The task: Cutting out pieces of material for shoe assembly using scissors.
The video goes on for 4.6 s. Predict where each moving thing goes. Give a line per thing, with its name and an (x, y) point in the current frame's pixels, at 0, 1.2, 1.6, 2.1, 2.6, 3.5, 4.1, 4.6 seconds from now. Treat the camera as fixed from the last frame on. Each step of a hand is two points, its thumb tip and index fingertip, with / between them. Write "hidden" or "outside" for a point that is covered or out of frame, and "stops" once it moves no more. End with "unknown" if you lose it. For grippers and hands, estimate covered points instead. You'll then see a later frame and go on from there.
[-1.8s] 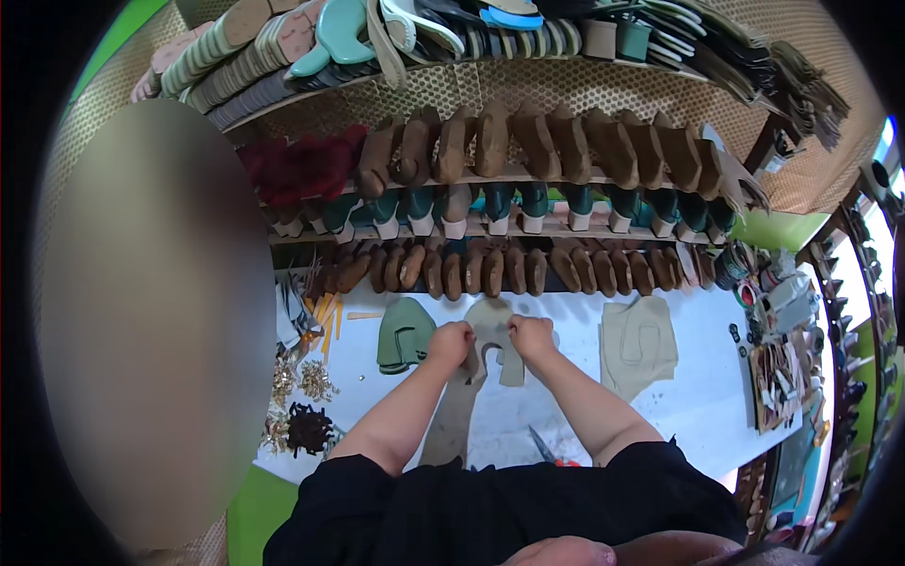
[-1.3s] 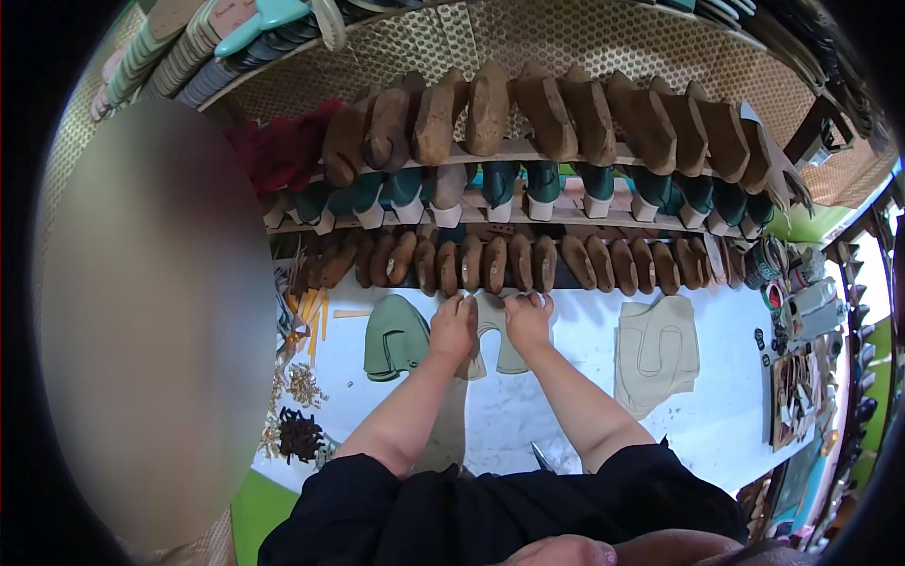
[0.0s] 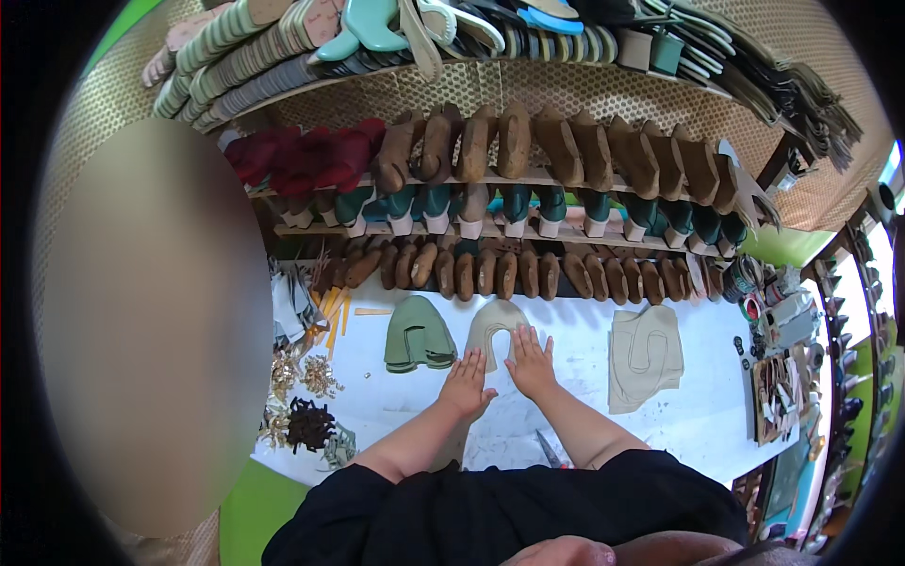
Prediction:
U-shaped shoe upper, green with beige backing: (416, 316) (416, 316) (416, 316) (416, 316) (413, 318) (452, 429) (455, 424) (456, 417)
left hand: (493, 390)/(481, 354) (422, 440)/(404, 407) (408, 435)/(386, 409) (408, 437)/(390, 412) (407, 437)/(389, 411) (406, 428)/(389, 404) (443, 466)/(438, 435) (461, 450)/(466, 429)
right hand: (507, 361)/(516, 330) (553, 366)/(572, 337) (456, 341)/(454, 320) (431, 313)/(433, 299) (425, 309)/(427, 308) (474, 471)/(469, 450) (512, 470)/(522, 442) (510, 473)/(522, 446)

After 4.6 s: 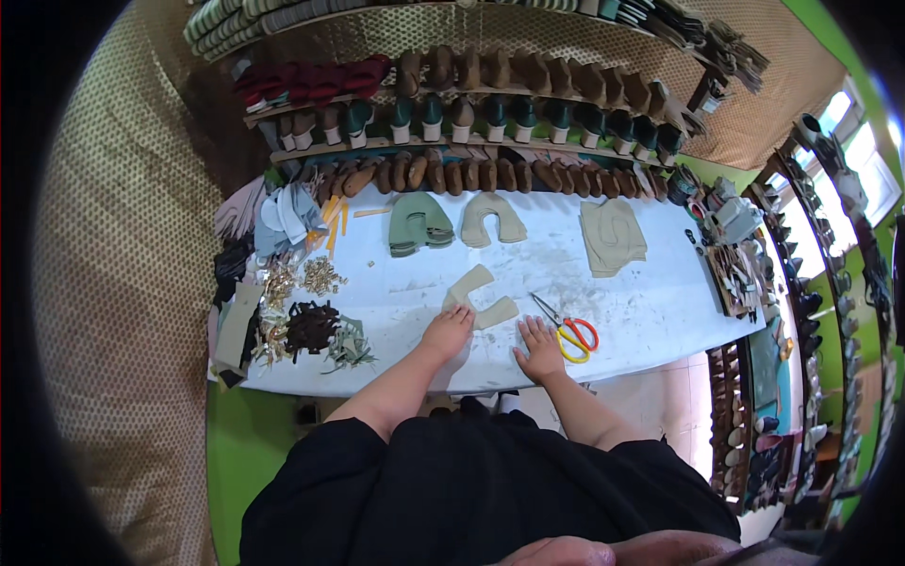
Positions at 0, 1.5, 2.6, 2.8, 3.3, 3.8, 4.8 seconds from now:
U-shaped shoe upper, green with beige backing: (460, 297) (435, 327) (430, 313) stops
scissors with red and yellow handles: (561, 324) (561, 324) (561, 324) (561, 324) (561, 324) (558, 323) (502, 364)
left hand: (466, 334)/(468, 313) (427, 331)/(418, 323) (452, 371)/(434, 334) (447, 370)/(439, 346) (445, 369)/(442, 355) stops

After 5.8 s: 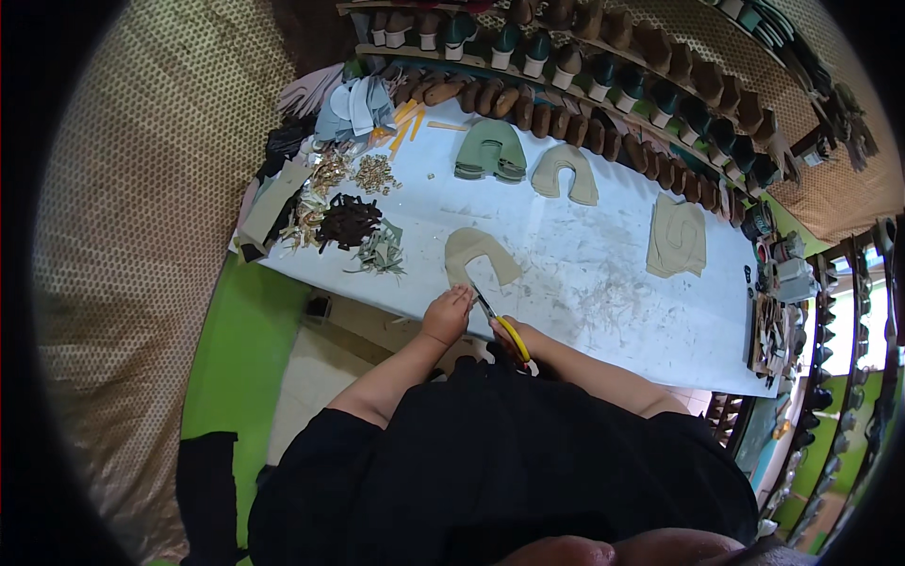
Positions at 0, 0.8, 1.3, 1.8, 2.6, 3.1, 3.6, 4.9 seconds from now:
U-shaped shoe upper, green with beige backing: (472, 245) (471, 246) (470, 248) (471, 249) (467, 259) (467, 262) (468, 264) (463, 269)
left hand: (470, 303)/(470, 291) (469, 303)/(470, 292) (470, 306)/(471, 295) (471, 308)/(472, 298) (470, 318)/(471, 306) (469, 321)/(472, 308) (466, 323)/(473, 307) (463, 330)/(465, 297)

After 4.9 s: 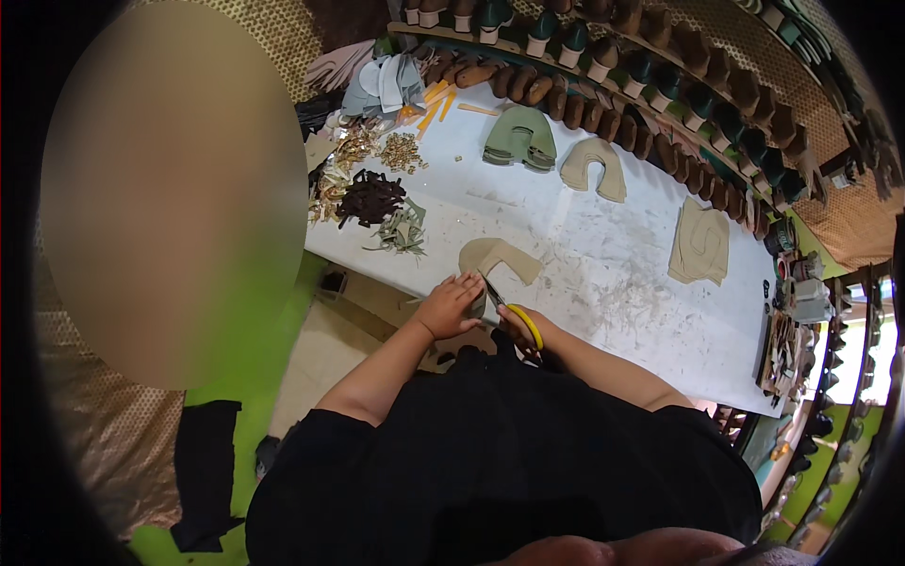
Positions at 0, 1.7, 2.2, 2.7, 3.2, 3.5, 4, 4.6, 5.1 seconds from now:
scissors with red and yellow handles: (508, 308) (500, 316) stops
left hand: (479, 316)/(485, 284) (467, 296)/(480, 283) (466, 299)/(478, 284) (466, 300)/(476, 285) (470, 300)/(479, 288) (469, 301)/(478, 288) (472, 304)/(482, 290) (463, 294)/(478, 281) (462, 301)/(477, 286)
right hand: (499, 306)/(504, 325) (494, 311)/(495, 330) (488, 318)/(498, 328) (483, 318)/(495, 322) (484, 315)/(495, 316) (483, 317)/(495, 317) (482, 315)/(491, 312) (491, 310)/(495, 335) (485, 317)/(496, 328)

